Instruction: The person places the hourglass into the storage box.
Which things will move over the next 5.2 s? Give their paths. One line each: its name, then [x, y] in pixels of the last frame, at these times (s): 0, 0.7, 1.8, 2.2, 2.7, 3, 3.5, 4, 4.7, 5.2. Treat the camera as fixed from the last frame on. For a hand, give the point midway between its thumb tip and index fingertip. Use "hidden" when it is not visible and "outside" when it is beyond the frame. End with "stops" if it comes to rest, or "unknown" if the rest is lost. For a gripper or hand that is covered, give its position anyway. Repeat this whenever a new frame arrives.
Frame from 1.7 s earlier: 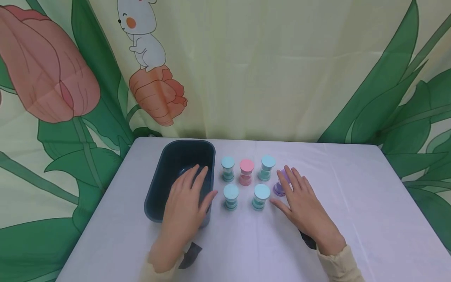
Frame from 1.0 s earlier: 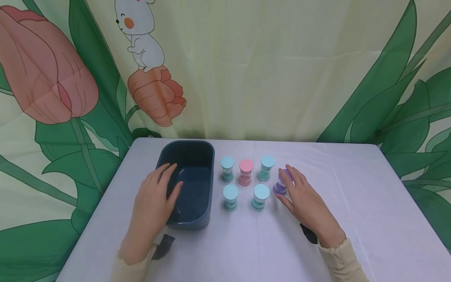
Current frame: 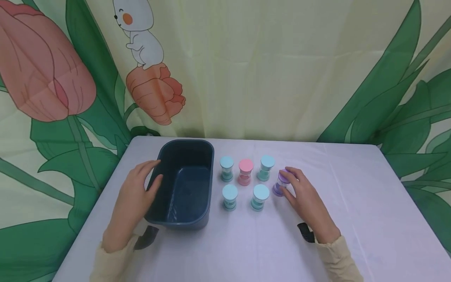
purple hourglass: [281, 183] [281, 183] [282, 182] [283, 180] [284, 174] [284, 168] [279, 158] [265, 146] [243, 141] [225, 140]
right hand: [283, 182] [281, 180] [283, 180] [285, 177] [287, 172] [288, 167] [281, 157] [269, 144] [244, 139] [224, 137]

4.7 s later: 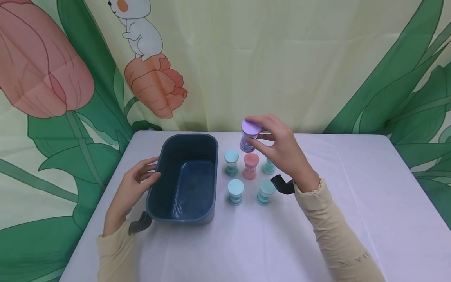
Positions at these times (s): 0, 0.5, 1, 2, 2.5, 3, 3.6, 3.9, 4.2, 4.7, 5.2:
purple hourglass: [249, 135] [231, 134] [211, 135] [193, 141] [187, 142] [183, 145] [183, 155] [185, 161] stops
right hand: [250, 132] [229, 130] [208, 131] [189, 135] [181, 136] [178, 141] [178, 152] [181, 155] [179, 157] [177, 154] [188, 145]

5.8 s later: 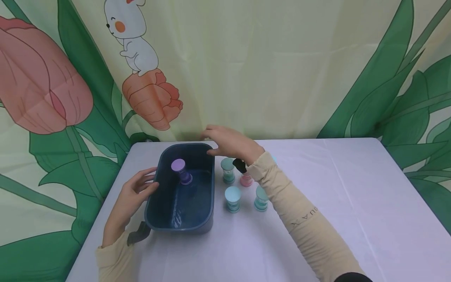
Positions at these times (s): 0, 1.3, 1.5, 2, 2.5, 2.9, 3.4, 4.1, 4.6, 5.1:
teal hourglass: [267, 167] [267, 167] [267, 167] [267, 167] [267, 168] [267, 166] [264, 159] [257, 152] [253, 148] [246, 144]
right hand: [206, 147] [254, 151] [259, 154] [264, 161] [266, 164] [266, 162] [263, 156] [256, 150] [252, 145] [244, 142]

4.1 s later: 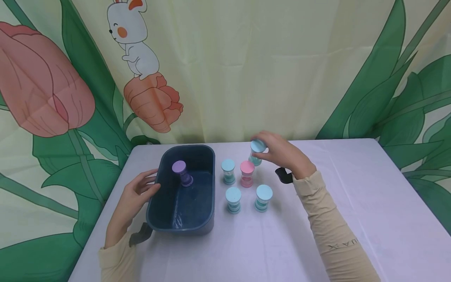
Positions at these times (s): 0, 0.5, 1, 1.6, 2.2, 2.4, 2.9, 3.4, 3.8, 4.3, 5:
teal hourglass: [256, 153] [253, 148] [246, 145] [235, 144] [226, 143] [223, 145] [214, 147] [208, 148] [205, 155] [204, 161] [204, 166]
right hand: [255, 151] [252, 146] [244, 143] [232, 141] [222, 141] [218, 142] [210, 144] [204, 146] [200, 152] [199, 158] [198, 164]

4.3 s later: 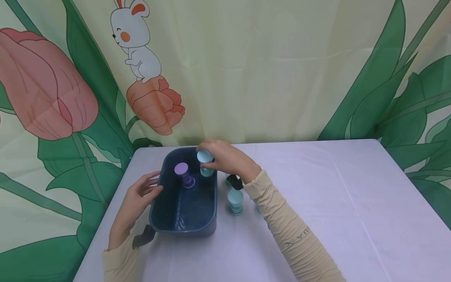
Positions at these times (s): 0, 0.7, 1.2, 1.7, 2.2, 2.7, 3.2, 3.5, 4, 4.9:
teal hourglass: [206, 163] [206, 168] [203, 171] [202, 174] stops
right hand: [201, 160] [200, 166] [199, 168] [198, 171] [198, 172] [198, 173] [197, 172] [200, 170] [204, 171] [218, 176]

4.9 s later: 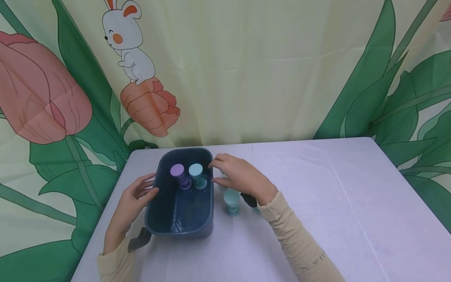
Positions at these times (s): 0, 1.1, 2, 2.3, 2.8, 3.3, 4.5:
teal hourglass: [232, 202] [232, 202] [232, 202] [232, 202] [232, 202] [232, 202] [229, 189]
right hand: [214, 177] [223, 187] [222, 194] [221, 198] [223, 200] [226, 201] [223, 189]

